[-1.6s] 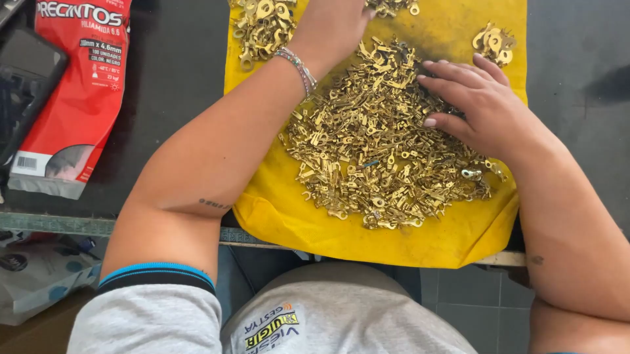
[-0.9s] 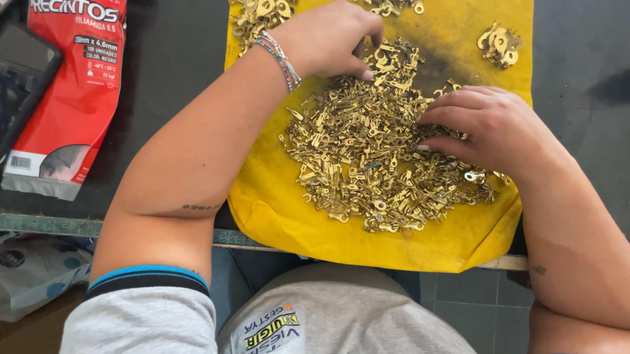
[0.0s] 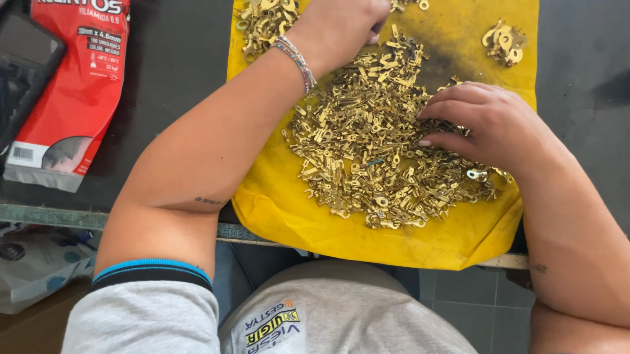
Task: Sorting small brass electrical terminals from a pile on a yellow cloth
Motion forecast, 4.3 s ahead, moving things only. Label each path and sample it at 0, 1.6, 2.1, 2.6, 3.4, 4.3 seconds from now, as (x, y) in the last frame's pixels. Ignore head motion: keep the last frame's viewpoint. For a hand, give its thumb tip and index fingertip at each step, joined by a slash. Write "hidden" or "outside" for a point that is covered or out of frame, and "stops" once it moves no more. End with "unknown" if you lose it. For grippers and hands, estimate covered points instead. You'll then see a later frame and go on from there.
left hand: (373, 35)/(369, 28) (287, 50)/(288, 50) (237, 87)/(246, 73) (366, 144)/(380, 112) (350, 153)/(367, 153) (344, 105)/(347, 99)
right hand: (424, 144)/(421, 118) (425, 142)/(420, 115) (427, 141)/(422, 114) (419, 146)/(411, 114) (415, 164)/(408, 151) (426, 140)/(423, 126)

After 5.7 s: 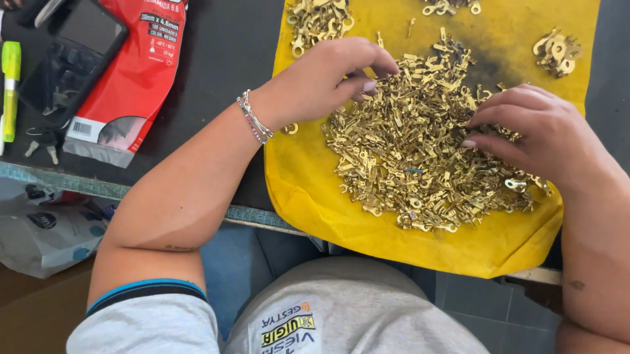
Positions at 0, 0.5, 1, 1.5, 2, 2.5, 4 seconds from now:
left hand: (371, 84)/(393, 75) (354, 79)/(380, 59) (392, 167)/(420, 128) (384, 180)/(423, 141) stops
right hand: (469, 145)/(472, 125) (479, 135)/(488, 126) (475, 141)/(474, 115) (516, 120)/(512, 106) (515, 110)/(514, 104) (524, 87)/(530, 84) (514, 93)/(528, 72)

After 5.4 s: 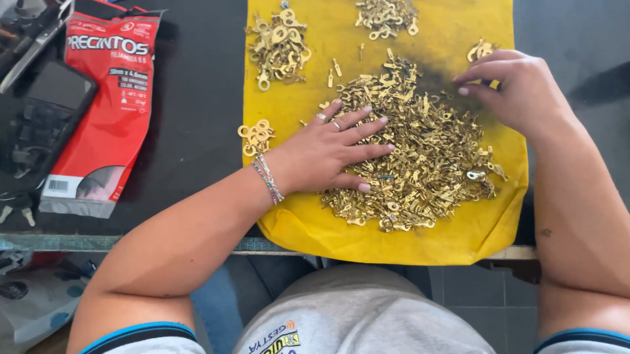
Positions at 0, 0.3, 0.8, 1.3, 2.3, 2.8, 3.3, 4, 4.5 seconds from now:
small brass ring terminal: (446, 94) (447, 97) (449, 79) (452, 58) stops
small brass ring terminal: hidden hidden hidden hidden (465, 94) (448, 63) stops
left hand: (370, 190)/(393, 147) (369, 190)/(394, 148) (368, 190)/(392, 149) (368, 189)/(391, 149) (369, 190)/(393, 149) (369, 190)/(392, 149) (368, 190)/(391, 148) (369, 183)/(391, 141) (378, 157)/(382, 98)
right hand: (460, 92)/(457, 80) (452, 100)/(447, 91) (485, 60)/(488, 55) (483, 66)/(484, 58) (463, 93)/(464, 87) (469, 58)/(479, 54) (457, 76)/(455, 64) (409, 123)/(392, 88) (401, 144)/(388, 90)

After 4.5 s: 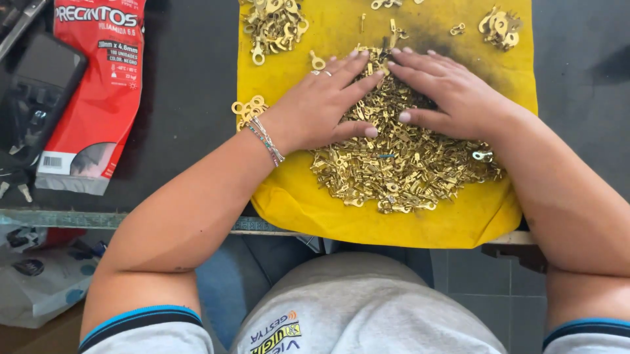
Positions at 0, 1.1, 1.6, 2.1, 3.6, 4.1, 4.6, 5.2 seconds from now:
left hand: (376, 132)/(382, 69) (292, 61)/(329, 33) (268, 10)/(263, 19) (269, 4)/(264, 12) (360, 131)/(372, 112) (358, 111)/(370, 107) (358, 114)/(370, 107) (358, 113)/(366, 112)
right hand: (401, 119)/(389, 61) (402, 167)/(375, 98) (400, 166)/(371, 104) (398, 191)/(362, 126) (413, 152)/(411, 140) (414, 156)/(415, 136) (412, 162)/(406, 145) (419, 150)/(413, 142)

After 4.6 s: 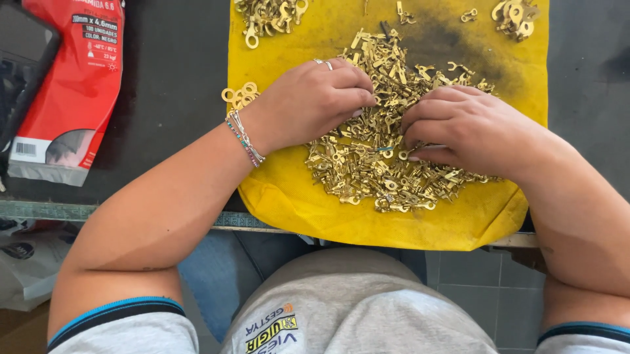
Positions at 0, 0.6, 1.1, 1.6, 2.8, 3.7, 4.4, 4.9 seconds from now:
medium brass ring terminal: (405, 154) (405, 154) (403, 151) (427, 126) hidden hidden hidden hidden
left hand: (358, 109)/(371, 102) (358, 108)/(366, 108) (361, 117)/(370, 120) (390, 151)/(394, 149) (381, 122)/(383, 126) unknown
right hand: (412, 162)/(407, 144) (421, 150)/(414, 141) (417, 156)/(413, 146) (438, 125)/(434, 117) outside (429, 104)/(430, 97) (407, 134)/(406, 112) (407, 117)/(406, 108)

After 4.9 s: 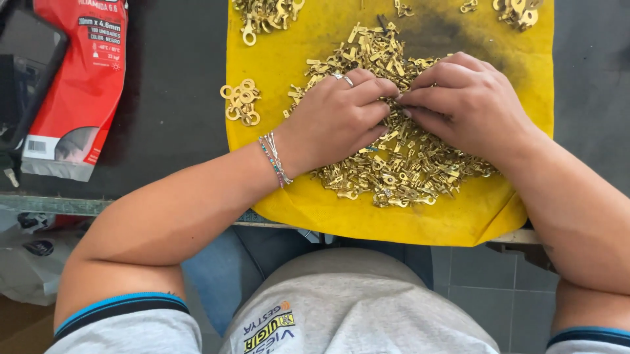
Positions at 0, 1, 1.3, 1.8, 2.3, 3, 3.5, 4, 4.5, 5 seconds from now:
left hand: (385, 127)/(375, 116) (395, 111)/(390, 105) (398, 115)/(407, 104) (387, 105)/(410, 90) (384, 105)/(406, 97) (377, 111)/(398, 111) (374, 109)/(397, 115) (376, 133)/(392, 92) (372, 118)/(391, 96) (369, 116)/(389, 98)
right hand: (407, 108)/(405, 100) (477, 31)/(478, 19) (395, 132)/(395, 97) (479, 10)/(482, 8) (498, 23)/outside (472, 3)/(499, 6) (499, 55)/(482, 40) (425, 70)/(423, 56) (485, 56)/(489, 31) (513, 32)/(521, 27)

